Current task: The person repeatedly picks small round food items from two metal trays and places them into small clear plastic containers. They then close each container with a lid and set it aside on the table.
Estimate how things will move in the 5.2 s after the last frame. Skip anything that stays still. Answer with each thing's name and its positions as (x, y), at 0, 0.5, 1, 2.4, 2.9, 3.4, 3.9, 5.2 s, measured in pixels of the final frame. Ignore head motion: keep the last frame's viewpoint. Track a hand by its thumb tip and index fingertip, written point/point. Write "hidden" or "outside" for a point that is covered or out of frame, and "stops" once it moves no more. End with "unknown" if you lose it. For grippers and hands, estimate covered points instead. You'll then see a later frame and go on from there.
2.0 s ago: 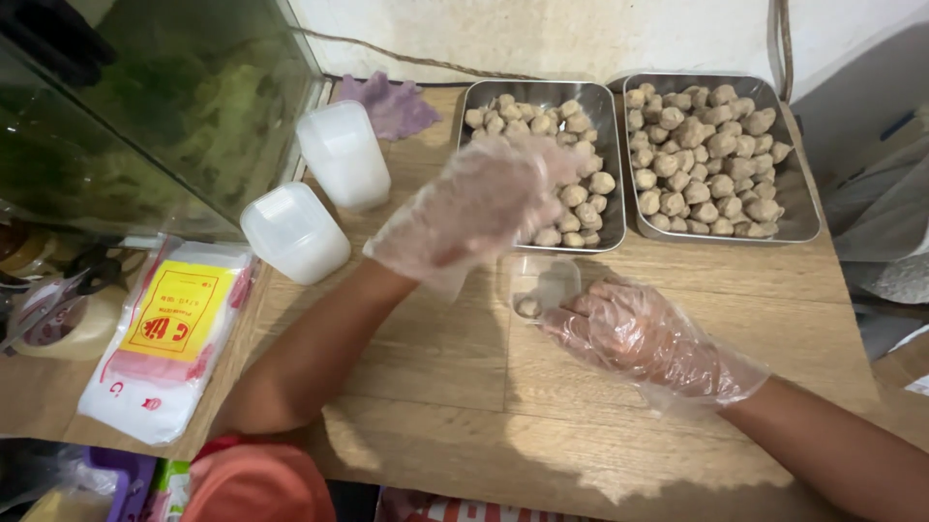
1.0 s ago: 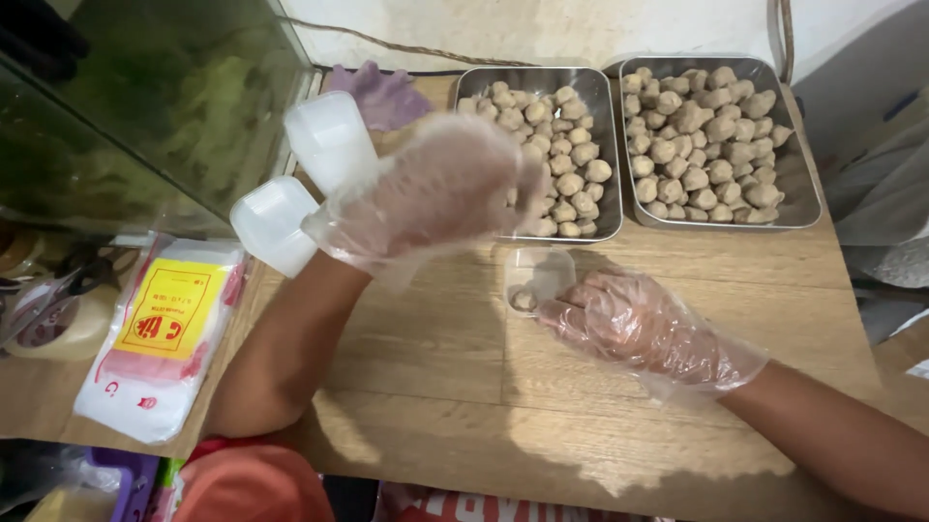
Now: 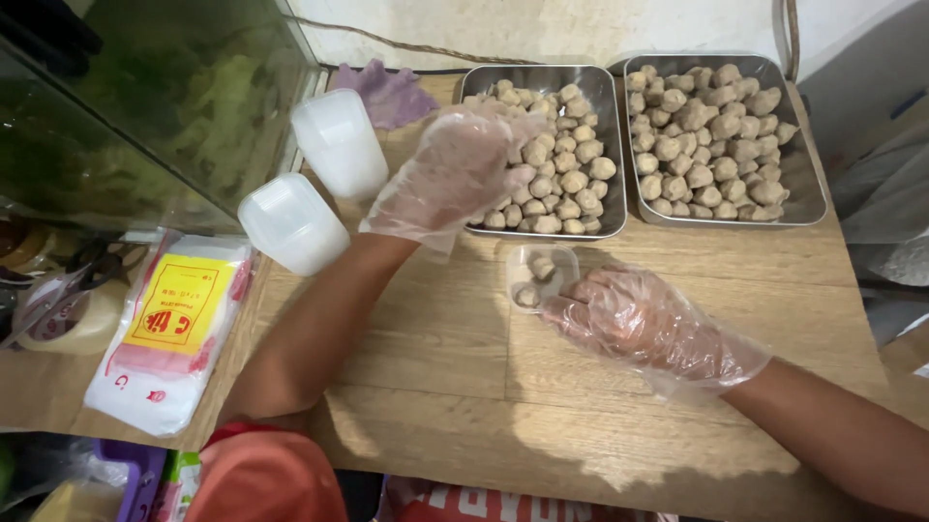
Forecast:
small beige meatball: hidden hidden hidden hidden (566, 263) (560, 273) (553, 284) (553, 284)
left hand: (530, 188)/(517, 155) (506, 119)/(530, 91) (562, 147)/(557, 166) (547, 155)/(528, 153) (576, 248)/(597, 240) (571, 259)/(560, 270) (346, 235)/(281, 161) (409, 275)/(446, 164)
right hand: (559, 295)/(539, 297) (587, 258)/(540, 290) (592, 259)/(537, 284) (595, 265)/(548, 287) (546, 304)/(542, 291) (583, 271)/(544, 291) (601, 270)/(554, 295) (562, 304)/(551, 295)

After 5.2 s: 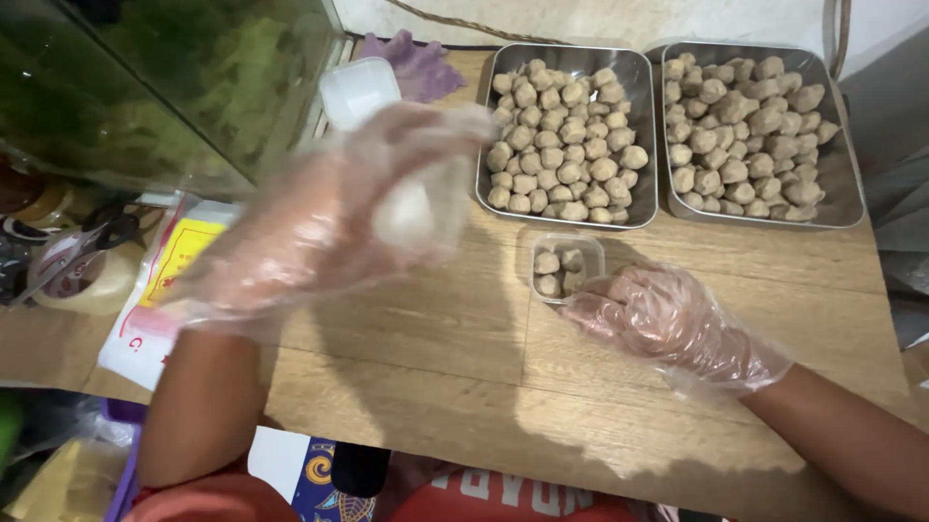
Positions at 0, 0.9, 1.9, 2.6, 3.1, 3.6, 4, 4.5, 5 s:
small clear plastic container: (566, 268) (564, 277) (581, 320) hidden hidden hidden hidden hidden hidden
small clear plastic container: hidden hidden hidden (349, 97) (427, 83) (544, 225) (565, 283) (571, 287) (573, 279)
clear plastic lid: (424, 196) (566, 273) (592, 318) hidden hidden hidden hidden hidden hidden
left hand: (435, 263)/(483, 151) (550, 323)/(571, 240) (589, 376)/(604, 264) (600, 391)/(625, 281) (594, 361)/(613, 266) (593, 417)/(637, 394) (589, 343)/(605, 319) (580, 169)/(551, 171) (534, 76)/(530, 94)
right hand: (582, 302)/(574, 293) (632, 269)/(628, 246) (367, 65)/(402, 84) (386, 93)/(395, 109) (448, 107)/(424, 74) (568, 271)/(556, 250) (578, 320)/(586, 303) (576, 315)/(575, 307) (592, 306)/(584, 305)

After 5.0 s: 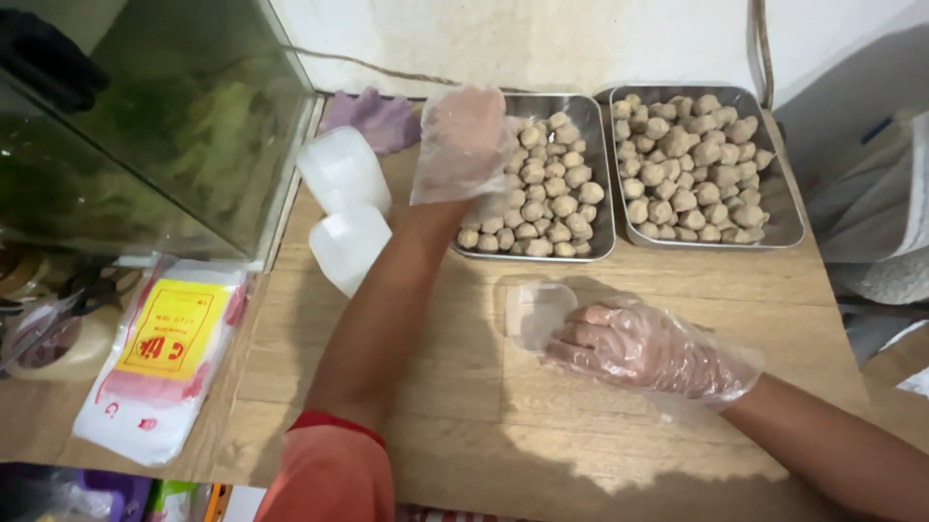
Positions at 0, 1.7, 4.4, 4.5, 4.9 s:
left hand: (490, 126)/(488, 142) (601, 288)/(585, 291) (556, 123)/(554, 137) (557, 120)/(561, 115) (537, 141)/(561, 112)
right hand: (560, 339)/(551, 339) (567, 338)/(556, 325) (580, 301)/(537, 317) (577, 312)/(541, 320) (563, 327)/(532, 334)

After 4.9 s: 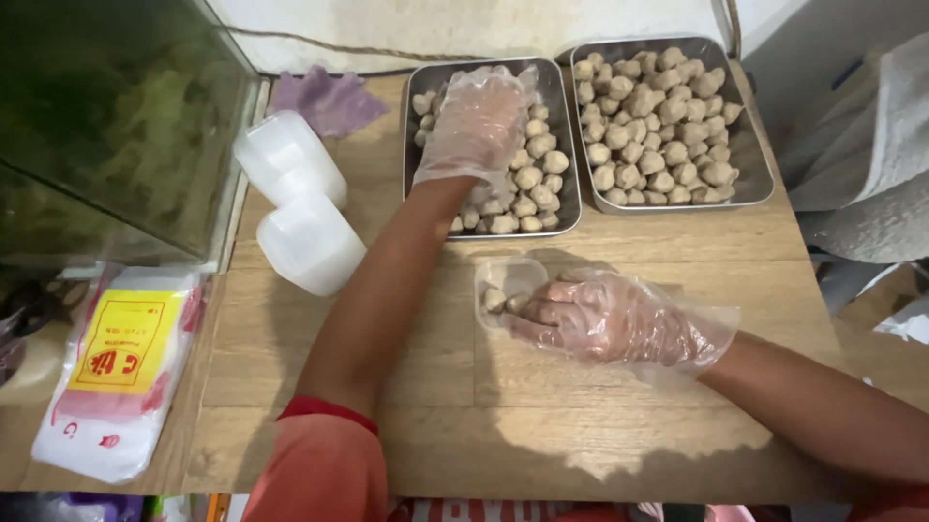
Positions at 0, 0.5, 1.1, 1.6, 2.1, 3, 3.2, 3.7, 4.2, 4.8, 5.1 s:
left hand: (500, 108)/(523, 75) (536, 105)/(531, 125) (522, 253)/(528, 244) (525, 180)/(556, 184) (536, 169)/(541, 180) (518, 238)/(489, 243) (540, 246)/(505, 248) (547, 228)/(499, 228) (464, 202)/(399, 204) (337, 262)/(265, 189) (352, 267)/(292, 194)
right hand: (538, 302)/(506, 312) (539, 305)/(504, 312) (518, 323)/(506, 313) (516, 341)/(502, 327) (534, 336)/(511, 326) (533, 337)/(517, 327) (533, 340)/(514, 328) (527, 343)/(503, 330) (518, 332)/(501, 322) (534, 313)/(507, 317) (528, 318)/(503, 321)

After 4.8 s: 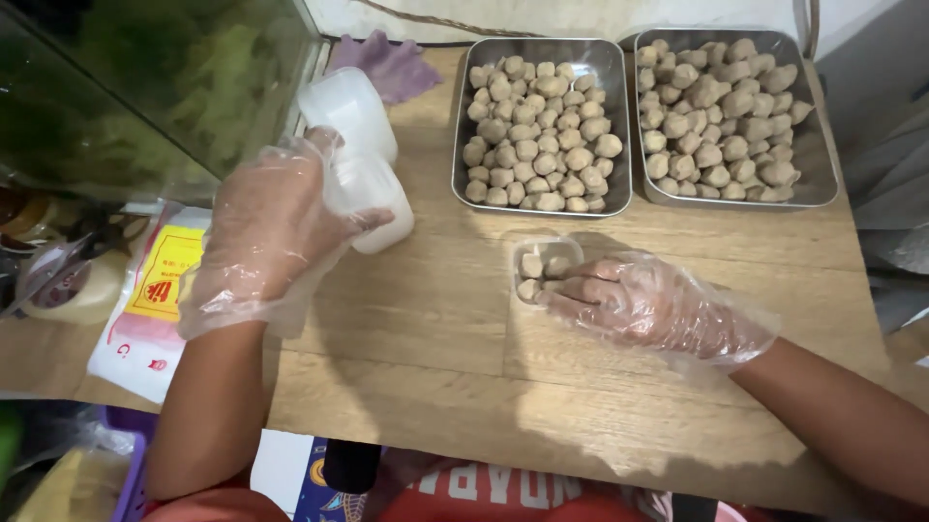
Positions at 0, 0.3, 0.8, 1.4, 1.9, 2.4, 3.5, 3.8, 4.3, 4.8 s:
small clear plastic container: (546, 271) (546, 271) (546, 271) (542, 275) (545, 288) (544, 290) hidden hidden hidden hidden
small clear plastic container: hidden hidden hidden hidden hidden hidden (303, 86) (360, 103) (536, 237) (557, 261)
clear plastic lid: (356, 186) (369, 182) (523, 248) (539, 270) (547, 284) (548, 288) hidden hidden hidden hidden
small beige meatball: (552, 289) (551, 290) (550, 292) (548, 295) (551, 303) (552, 308) hidden hidden hidden hidden
small beige meatball: (531, 265) (531, 265) (529, 266) (526, 267) (523, 273) (516, 279) hidden hidden hidden hidden
left hand: (389, 219)/(327, 141) (408, 222)/(358, 144) (524, 284)/(543, 193) (538, 321)/(543, 232) (538, 331)/(551, 249) (543, 322)/(554, 239) (572, 388)/(614, 306) (563, 343)/(590, 299) (554, 305)/(537, 291) (523, 232)/(531, 207)
right hand: (574, 292)/(548, 292) (569, 296)/(544, 294) (568, 298)/(555, 293) (568, 335)/(559, 320) (594, 321)/(588, 300) (437, 181)/(422, 150) (362, 113)/(359, 104) (421, 107)/(394, 112) (555, 271)/(557, 244) (622, 244)/(601, 253)

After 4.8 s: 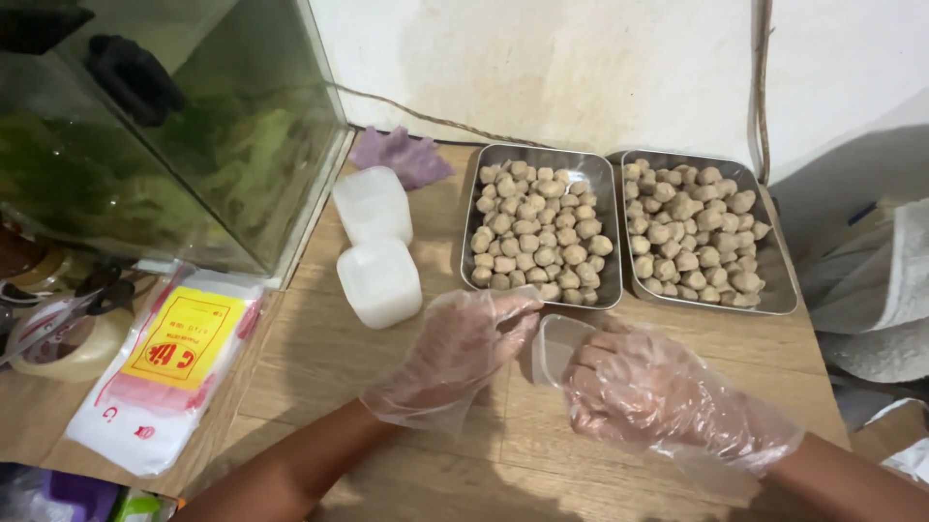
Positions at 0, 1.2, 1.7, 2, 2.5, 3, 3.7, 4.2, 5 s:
small clear plastic container: (565, 352) (545, 362) (558, 355) (557, 355) (556, 354) (563, 348) stops
small beige meatball: hidden hidden (545, 350) (551, 356) (558, 364) (562, 356) (552, 359) (544, 362) (544, 362)
left hand: (532, 321)/(540, 298) (469, 277)/(515, 215) (541, 346)/(539, 355) (562, 340)/(543, 373) (599, 281)/(593, 281) (586, 294)/(568, 286) (553, 363)/(548, 346) (592, 287)/(564, 267) (593, 290)/(595, 276)
right hand: (619, 338)/(601, 345) (551, 393)/(538, 377) (562, 382)/(542, 365) (563, 390)/(546, 369) (581, 374)/(562, 357) (565, 380)/(558, 371) (566, 383)/(555, 375) (600, 334)/(577, 318) (555, 376)/(546, 368)

